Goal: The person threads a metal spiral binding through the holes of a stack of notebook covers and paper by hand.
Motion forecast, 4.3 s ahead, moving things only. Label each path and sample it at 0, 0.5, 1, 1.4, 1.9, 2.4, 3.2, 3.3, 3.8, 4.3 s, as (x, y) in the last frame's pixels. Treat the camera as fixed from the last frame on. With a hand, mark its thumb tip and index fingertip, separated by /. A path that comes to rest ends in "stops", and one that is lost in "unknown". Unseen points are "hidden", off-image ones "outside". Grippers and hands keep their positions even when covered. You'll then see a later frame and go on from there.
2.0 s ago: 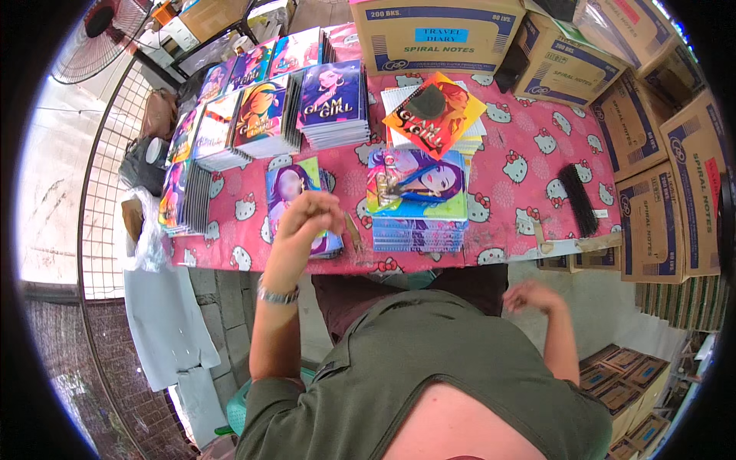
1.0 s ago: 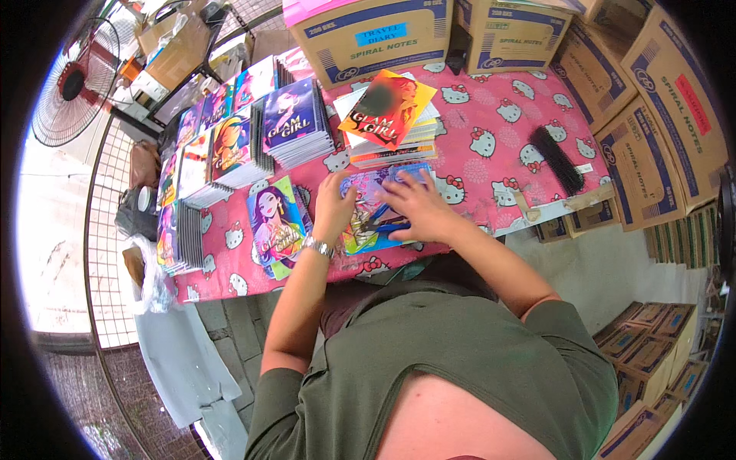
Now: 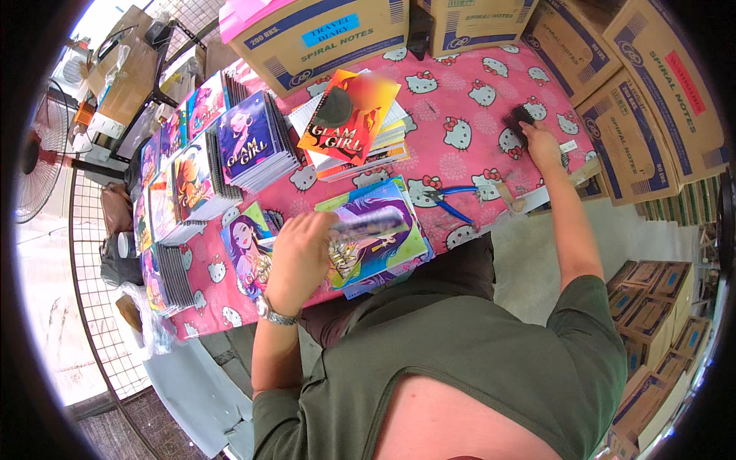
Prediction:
dark green rubber pad: (333, 109) (333, 109) (333, 109) (333, 109) (333, 109) (327, 110) (407, 233) (419, 247) (385, 229) (386, 235)
purple-haired girl notebook: (339, 230) (320, 226) (301, 237) (296, 251) (291, 246) (299, 244) (335, 247) (332, 246) (328, 250) (341, 252)
black spiral coil: (520, 129) (483, 155) (406, 210) (408, 214) (406, 216) (420, 237) (441, 271) (436, 267) (426, 260) (438, 261)
left hand: (327, 237)/(332, 220) (365, 229)/(365, 208) (368, 231)/(372, 215) (382, 238)/(383, 218) (383, 231)/(386, 212) (372, 236)/(378, 220) (385, 263)/(366, 243) (384, 264)/(366, 243) (347, 252)/(335, 233) (364, 256)/(354, 237)
right hand: (528, 134)/(521, 121) (388, 258)/(395, 195) (402, 218)/(385, 205) (405, 221)/(397, 212) (404, 228)/(394, 208) (352, 146)/(351, 123) (428, 266)/(392, 245) (431, 269)/(391, 249) (399, 252)/(369, 227) (406, 261)/(371, 238)

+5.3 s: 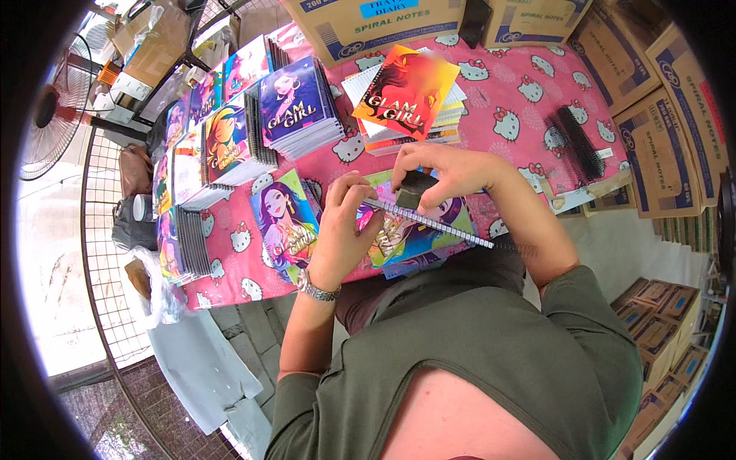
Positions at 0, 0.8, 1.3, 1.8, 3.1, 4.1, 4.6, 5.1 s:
blue-handled pliers: (493, 186) (493, 186) (493, 186) (493, 186) (493, 186) (401, 238) (521, 184) (531, 179)
dark green rubber pad: (415, 190) (428, 190) (430, 192) (431, 195) (509, 136) (510, 130) stops
purple-haired girl notebook: (421, 225) (437, 213) (414, 227) (432, 236) (417, 191) (416, 181) (295, 247) (303, 221)
purple-haired girl notebook: (419, 219) (419, 219) (419, 219) (419, 219) (419, 219) (419, 219) (419, 219) (437, 208)
black spiral coil: (462, 235) (462, 207) (406, 219) (460, 235) (417, 173) (410, 171) (310, 229) (335, 207)
left hand: (377, 215)/(373, 194) (387, 215)/(379, 196) (384, 233)/(376, 216) (383, 235)/(379, 220) (375, 218)/(366, 214) (360, 227)/(364, 203) (251, 206)/(254, 203) (391, 189)/(391, 176)
right hand: (430, 223)/(397, 198) (427, 197)/(422, 177) (415, 228)/(415, 208) (425, 199)/(422, 175) (496, 154)/(514, 125) (407, 267)/(395, 229) (498, 200)/(497, 176) (557, 143)/(559, 133)

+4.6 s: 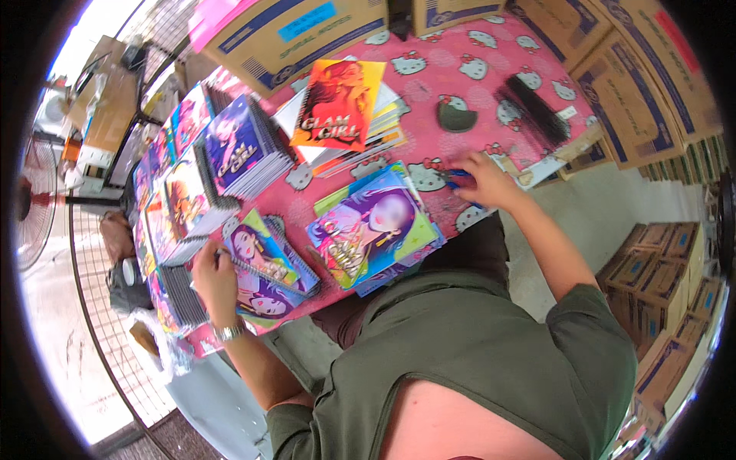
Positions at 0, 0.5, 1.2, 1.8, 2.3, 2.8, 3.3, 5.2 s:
dark green rubber pad: (455, 116) (455, 116) (455, 116) (455, 116) (455, 116) (455, 116) (411, 209) (368, 246)
purple-haired girl notebook: (260, 290) (263, 264) stops
purple-haired girl notebook: (370, 232) (378, 225) (325, 261) (329, 261) (326, 255) (328, 250) (333, 258) (333, 265)
black spiral coil: (262, 275) (277, 245) stops
black spiral coil: hidden (515, 111) (403, 229) (409, 240) (419, 248) (434, 246) (423, 212) (439, 259)
left hand: (220, 256)/(222, 252) (350, 206)/(347, 193) (356, 261)/(355, 242) (372, 258)/(371, 244) (371, 257)/(374, 238) (379, 251)/(383, 236) (352, 251)/(347, 240) (357, 262)/(337, 247)
right hand: (462, 189)/(455, 166) (514, 114)/(514, 103) (420, 229)/(403, 217) (412, 242)/(400, 231) (415, 253)/(401, 242) (399, 188)/(398, 170) (427, 218)/(386, 198) (379, 257)/(350, 235)

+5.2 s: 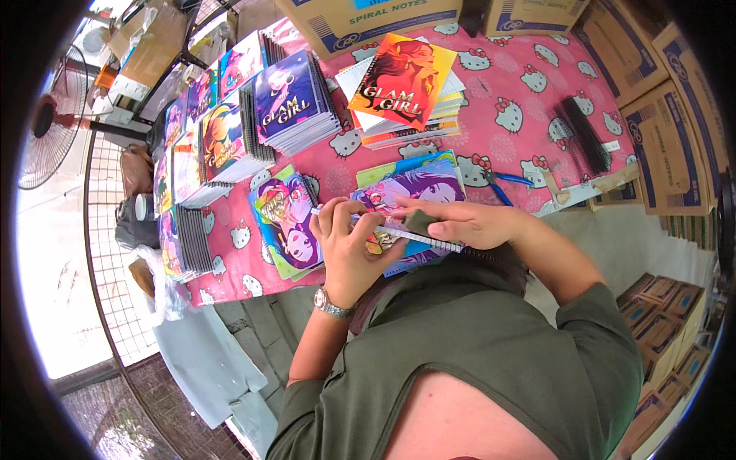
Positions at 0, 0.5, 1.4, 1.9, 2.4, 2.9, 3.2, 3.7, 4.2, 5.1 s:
blue-handled pliers: (501, 184) (501, 184) (501, 184) (501, 184) (501, 184) (501, 184) (501, 186) (378, 233) (393, 249) (527, 186)
dark green rubber pad: (421, 222) (437, 210) (399, 212) (398, 198) (386, 210) (505, 140) stops
purple-haired girl notebook: (389, 232) (388, 231) (405, 227) (419, 229) (416, 228) (405, 177) (411, 183) (403, 169) (402, 178) (294, 219)
black spiral coil: (477, 253) (476, 251) (456, 232) (449, 230) (434, 229) (401, 164) (409, 161) (396, 154) (399, 161) (267, 230)
left hand: (393, 239)/(378, 219) (395, 240)/(380, 221) (361, 230)/(350, 209) (376, 228)/(367, 208) (373, 222)/(362, 203) (364, 210)/(357, 206) (359, 204)/(352, 192) (352, 205)/(349, 194) (343, 218)/(342, 203) (407, 177)/(407, 168)
right hand: (422, 237)/(393, 210) (445, 249)/(422, 219) (413, 227)/(387, 206) (411, 220)/(383, 198) (402, 214)/(379, 202) (502, 167)/(513, 141) (505, 198)/(511, 174) (397, 256)/(385, 208) (401, 261)/(383, 232) (564, 131)/(564, 116)

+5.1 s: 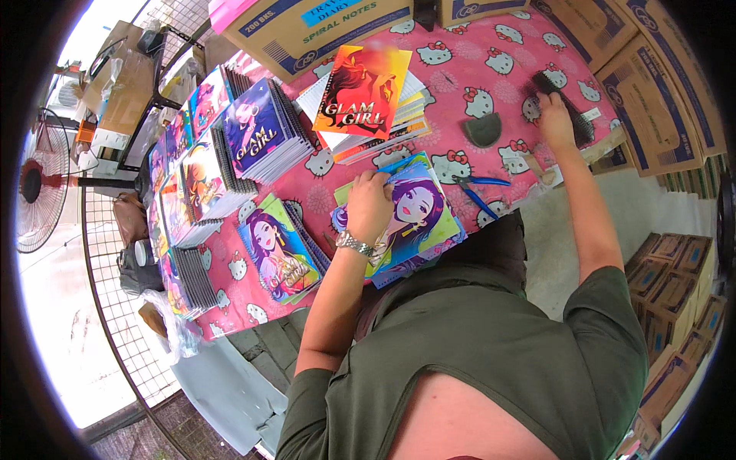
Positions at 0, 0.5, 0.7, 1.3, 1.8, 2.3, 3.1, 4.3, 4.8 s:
dark green rubber pad: (482, 129) (482, 129) (482, 129) (482, 129) (476, 132) (434, 222) (395, 224) (359, 221) (374, 199)
purple-haired girl notebook: (398, 215) (351, 231) (349, 230) (353, 230) (355, 235) (361, 244) (355, 238) (356, 229) (377, 229)
black spiral coil: (544, 113) (433, 213) (432, 215) (437, 230) (460, 238) (480, 254) (459, 251) (444, 230) (460, 223)
left hand: (386, 186)/(384, 176) (361, 238)/(369, 224) (372, 234)/(373, 217) (405, 233)/(408, 213) (419, 247)/(417, 228) (402, 251)/(385, 234) (370, 247)/(355, 231) (376, 234)/(351, 214) (376, 231)/(362, 217)
right hand: (541, 110)/(539, 94) (444, 217)/(428, 201) (441, 219)/(425, 206) (440, 228)/(425, 203) (458, 137)/(467, 117) (452, 258)/(414, 235) (418, 256)/(379, 238) (402, 235)/(361, 219) (391, 199)/(366, 182)

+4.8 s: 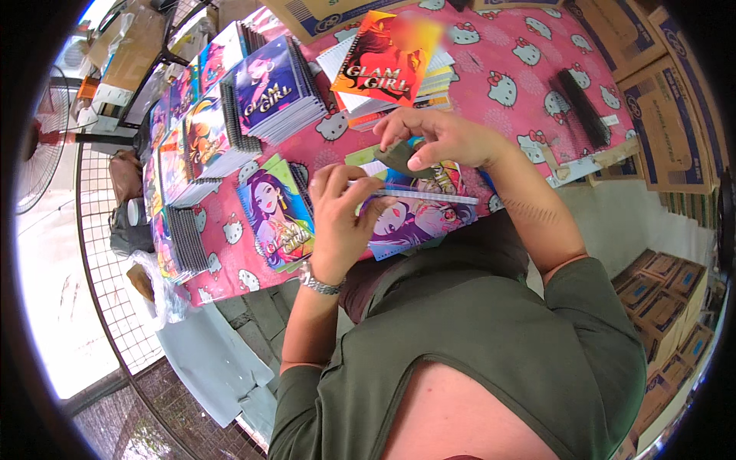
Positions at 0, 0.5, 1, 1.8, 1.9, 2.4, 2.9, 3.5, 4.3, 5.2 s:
blue-handled pliers: (496, 174) (496, 174) (496, 174) (496, 174) (496, 174) (488, 180) (372, 216) (441, 258) (510, 161) (506, 159)
dark green rubber pad: (405, 160) (398, 180) (386, 162) (495, 102) (524, 117) stops
purple-haired girl notebook: (400, 194) (407, 202) (406, 198) (401, 176) (394, 163) (386, 150) (385, 148) (288, 226) (261, 224) (227, 252)
black spiral coil: (477, 202) (449, 206) (431, 199) (400, 161) (389, 143) (377, 138) (378, 138) (286, 225) (283, 204) (242, 247)
small stack of spiral-bound notebooks: (282, 217) (282, 217) (282, 217) (282, 217) (282, 217) (282, 217) (282, 217) (282, 217) (268, 228) (239, 253)
left hand: (388, 201)/(376, 184) (375, 201)/(366, 180) (364, 200)/(349, 179) (353, 193)/(340, 186) (350, 194)/(337, 188) (347, 191)/(336, 181) (343, 195)/(338, 185) (259, 225)/(249, 209) (309, 211)/(310, 206) (404, 153)/(382, 144)
right hand: (411, 168)/(385, 147) (425, 198)/(391, 173) (401, 194)/(371, 168) (482, 122)/(482, 101) (510, 122)/(521, 98) (491, 186)/(498, 157) (387, 238)/(375, 192) (450, 267)/(419, 222) (510, 171)/(513, 145) (474, 251)/(467, 242)

